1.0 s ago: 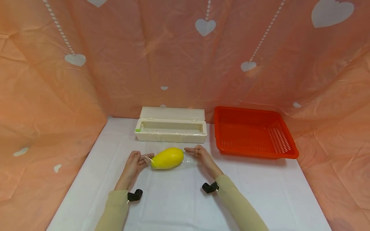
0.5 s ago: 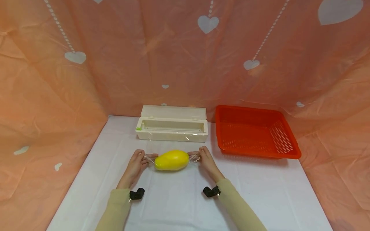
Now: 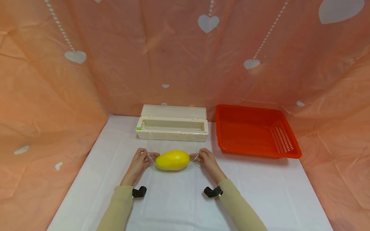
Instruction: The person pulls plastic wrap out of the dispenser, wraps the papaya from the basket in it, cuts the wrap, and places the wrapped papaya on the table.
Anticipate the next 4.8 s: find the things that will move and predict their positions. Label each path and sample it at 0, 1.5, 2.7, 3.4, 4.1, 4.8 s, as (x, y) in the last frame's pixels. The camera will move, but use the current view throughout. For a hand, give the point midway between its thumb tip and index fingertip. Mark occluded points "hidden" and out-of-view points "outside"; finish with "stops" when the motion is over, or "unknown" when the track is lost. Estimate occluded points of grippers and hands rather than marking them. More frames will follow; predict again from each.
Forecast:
yellow papaya: (173, 160) (173, 157) (173, 153) (174, 149) stops
clear plastic wrap sheet: (173, 155) (172, 153) (173, 149) (174, 146) stops
left hand: (144, 152) (147, 150) (161, 147) stops
right hand: (197, 154) (180, 163) (179, 153) (182, 149) stops

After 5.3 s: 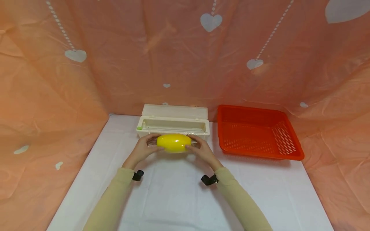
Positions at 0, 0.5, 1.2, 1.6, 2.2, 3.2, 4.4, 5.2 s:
yellow papaya: (174, 143) (175, 129) (176, 111) (175, 111) (174, 146) (175, 149) (175, 146) (174, 145)
clear plastic wrap sheet: (174, 141) (175, 129) (175, 118) (175, 117) (174, 144) (175, 147) (175, 144) (174, 144)
left hand: (161, 142) (161, 127) (160, 108) (160, 109) (159, 144) (160, 149) (152, 145) (149, 144)
right hand: (184, 140) (185, 126) (186, 108) (187, 108) (186, 145) (190, 148) (196, 144) (194, 144)

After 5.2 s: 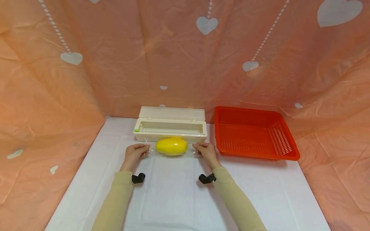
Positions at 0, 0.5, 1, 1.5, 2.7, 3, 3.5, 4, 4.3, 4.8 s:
clear plastic wrap sheet: (172, 145) (171, 145) (170, 145) (170, 145) (170, 146) (170, 146) (170, 147) (170, 146) (164, 143) (164, 143)
left hand: (146, 146) (145, 147) (144, 148) (145, 147) (143, 146) (142, 146) (139, 145) (131, 140) (127, 135) (128, 129)
right hand: (192, 145) (190, 148) (191, 148) (190, 147) (194, 147) (196, 146) (196, 145) (196, 143) (196, 142) (177, 126)

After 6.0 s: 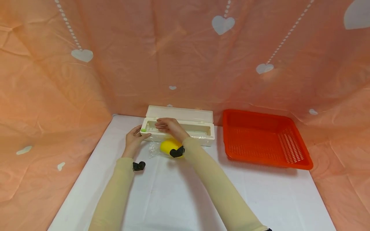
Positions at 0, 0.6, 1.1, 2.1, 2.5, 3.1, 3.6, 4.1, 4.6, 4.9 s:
green slide cutter of the wrap dispenser: (143, 130) (143, 130) (143, 130) (144, 130) (145, 130) (147, 130) (152, 131) (159, 132) (160, 131) (169, 132)
right hand: (156, 120) (148, 124) (145, 124) (142, 128) (144, 128) (147, 129) (150, 129) (157, 129) (158, 130) (167, 131)

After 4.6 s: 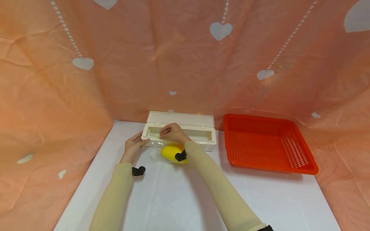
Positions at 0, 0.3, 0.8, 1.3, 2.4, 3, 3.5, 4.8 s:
green slide cutter of the wrap dispenser: (160, 137) (169, 138) (177, 139) (178, 139) (197, 140) (197, 140) (200, 140) (213, 142)
right hand: (158, 136) (167, 136) (175, 137) (175, 137) (195, 139) (192, 137) (196, 138) (209, 139)

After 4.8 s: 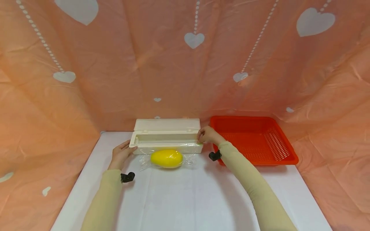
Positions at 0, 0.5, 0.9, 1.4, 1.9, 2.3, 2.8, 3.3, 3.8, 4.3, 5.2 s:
yellow papaya: (167, 158) (167, 158) (167, 158) (167, 158) (167, 158) (167, 158) (167, 158) (167, 158) (162, 172) (162, 172) (164, 175)
clear plastic wrap sheet: (167, 157) (167, 157) (167, 157) (167, 157) (167, 157) (158, 175) (159, 175) (160, 175) (161, 173) (161, 173) (164, 175)
left hand: (131, 143) (130, 145) (130, 147) (130, 148) (132, 150) (133, 157) (132, 166) (135, 170) (141, 168) (142, 168) (152, 173)
right hand: (195, 141) (195, 133) (193, 130) (194, 148) (187, 164) (184, 169) (186, 173) (186, 169) (185, 169) (182, 167) (188, 160)

